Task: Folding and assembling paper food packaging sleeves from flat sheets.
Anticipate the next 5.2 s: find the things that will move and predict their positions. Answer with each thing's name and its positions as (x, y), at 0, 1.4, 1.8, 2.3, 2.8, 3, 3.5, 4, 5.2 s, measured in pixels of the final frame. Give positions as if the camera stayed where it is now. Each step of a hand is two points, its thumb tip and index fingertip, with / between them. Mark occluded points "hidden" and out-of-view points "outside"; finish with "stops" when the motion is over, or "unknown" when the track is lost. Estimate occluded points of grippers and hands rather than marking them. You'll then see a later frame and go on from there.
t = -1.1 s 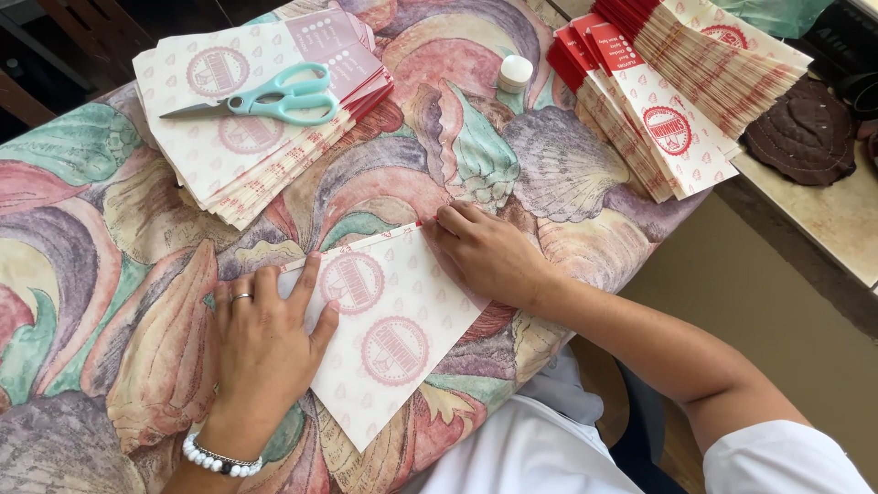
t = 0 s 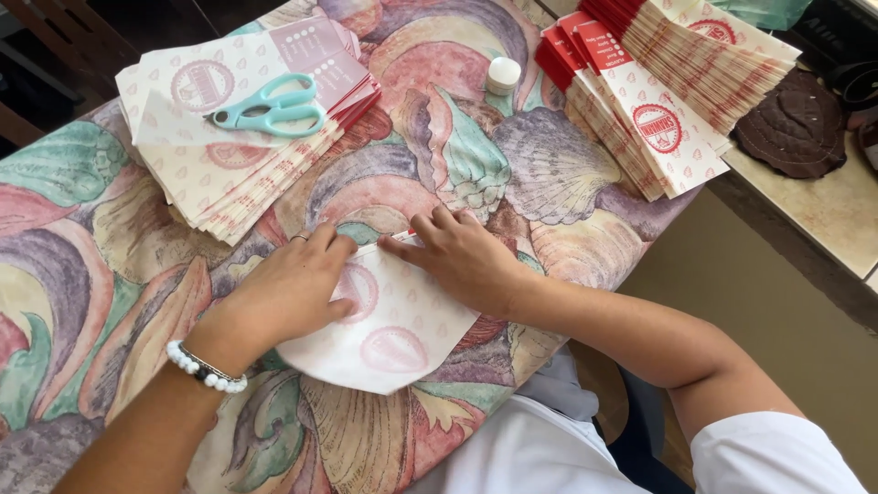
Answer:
red and white printed paper sleeve sheet: (381, 310) (348, 238) (357, 274) (423, 291) (419, 288) (407, 286) (428, 306) (420, 308) (432, 309)
left hand: (348, 306)/(344, 255) (299, 305)/(327, 298) (283, 413)/(338, 323) (318, 293)/(308, 270) (308, 288)/(311, 282) (307, 292)/(310, 286) (343, 369)/(353, 359) (344, 372)/(352, 370) (337, 379)/(343, 368)
right hand: (449, 257)/(378, 240) (423, 270)/(415, 199) (452, 242)/(433, 222) (400, 249)/(400, 229) (375, 236)/(357, 216) (386, 378)/(377, 373) (365, 408)/(359, 379) (387, 358)/(387, 356) (456, 349)/(441, 334)

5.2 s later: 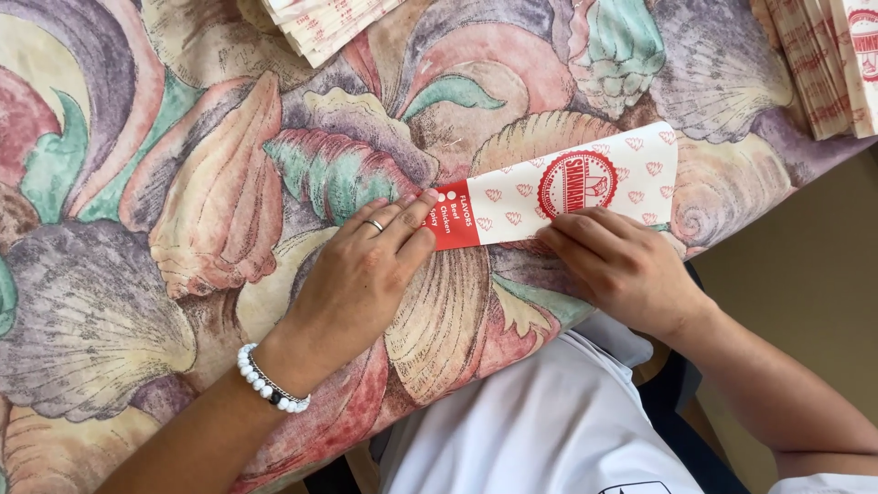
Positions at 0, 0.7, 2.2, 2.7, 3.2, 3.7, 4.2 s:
red and white printed paper sleeve sheet: (546, 196) (541, 195) (541, 195) (539, 193) (539, 192) (538, 194) (528, 194)
left hand: (415, 253)/(425, 242) (413, 254)/(433, 239) (422, 258)/(475, 241) (425, 253)/(482, 230) (431, 259)/(515, 233) (403, 260)/(459, 224) (401, 257)/(459, 227)
right hand: (560, 250)/(543, 230) (500, 228)/(479, 193) (625, 240)/(603, 223) (498, 210)/(478, 174) (639, 158)/(627, 143) (610, 231)/(580, 231) (563, 172)/(517, 160)

